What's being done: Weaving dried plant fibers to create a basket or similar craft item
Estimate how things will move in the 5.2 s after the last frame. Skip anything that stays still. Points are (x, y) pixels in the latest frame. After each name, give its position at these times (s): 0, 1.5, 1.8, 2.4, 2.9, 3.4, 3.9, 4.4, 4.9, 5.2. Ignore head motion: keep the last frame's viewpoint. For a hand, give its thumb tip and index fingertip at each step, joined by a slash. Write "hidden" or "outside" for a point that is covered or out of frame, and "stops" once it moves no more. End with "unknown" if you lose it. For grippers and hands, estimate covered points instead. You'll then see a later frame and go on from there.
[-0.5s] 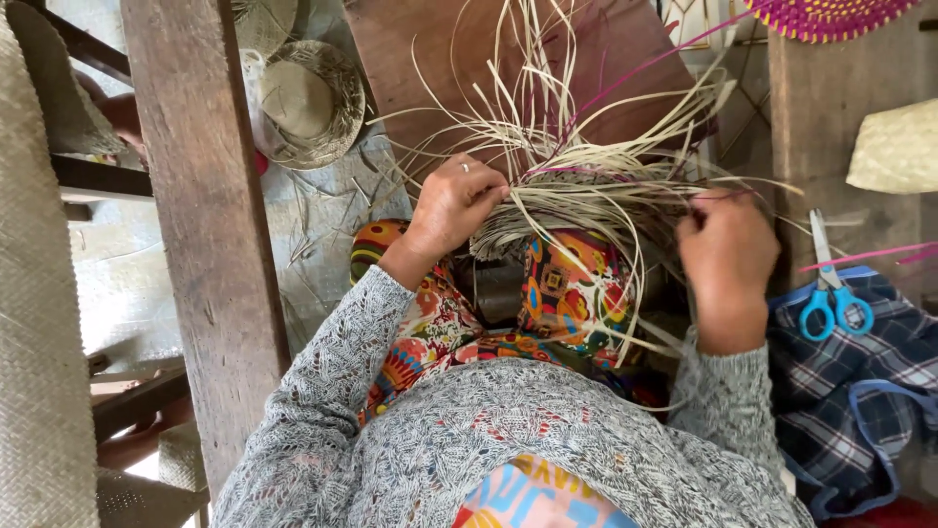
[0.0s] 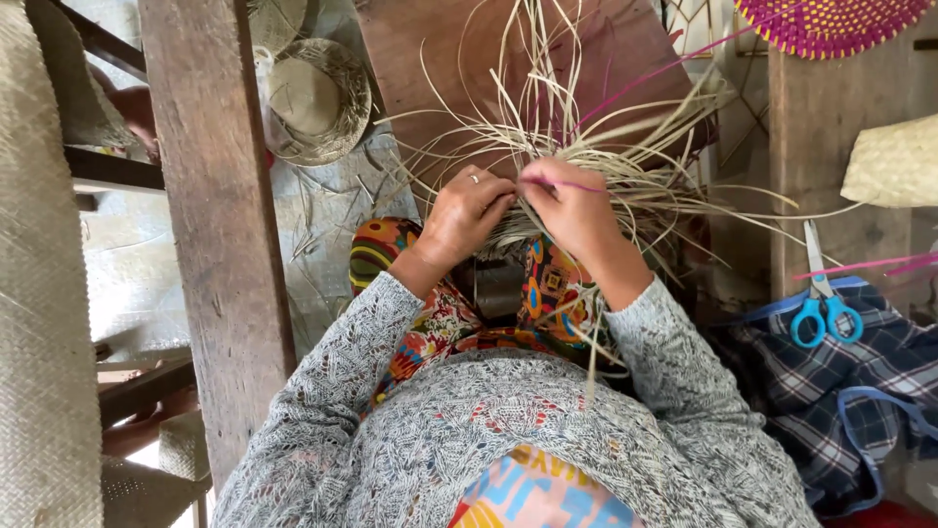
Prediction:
right hand: (518, 186)/(513, 175) (519, 227)/(522, 223) (553, 184)/(548, 187) (527, 190)/(522, 180) (545, 168)/(545, 177) (537, 220)/(534, 226) (530, 216)/(525, 219) (594, 168)/(582, 173) (538, 204)/(531, 184) (540, 176)/(543, 171)

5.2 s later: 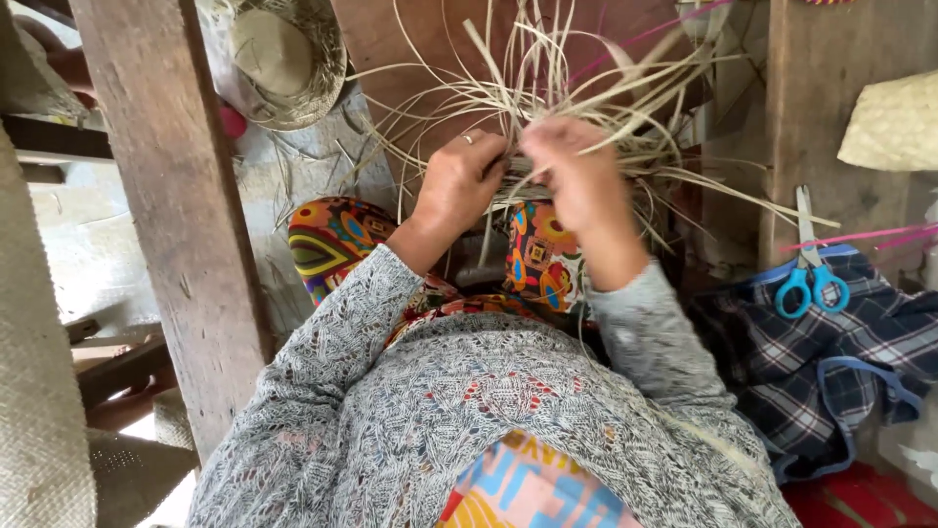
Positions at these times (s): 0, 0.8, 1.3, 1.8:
right hand: (521, 139)/(526, 133) (519, 136)/(515, 138) (513, 196)/(509, 195) (671, 190)/(584, 217)

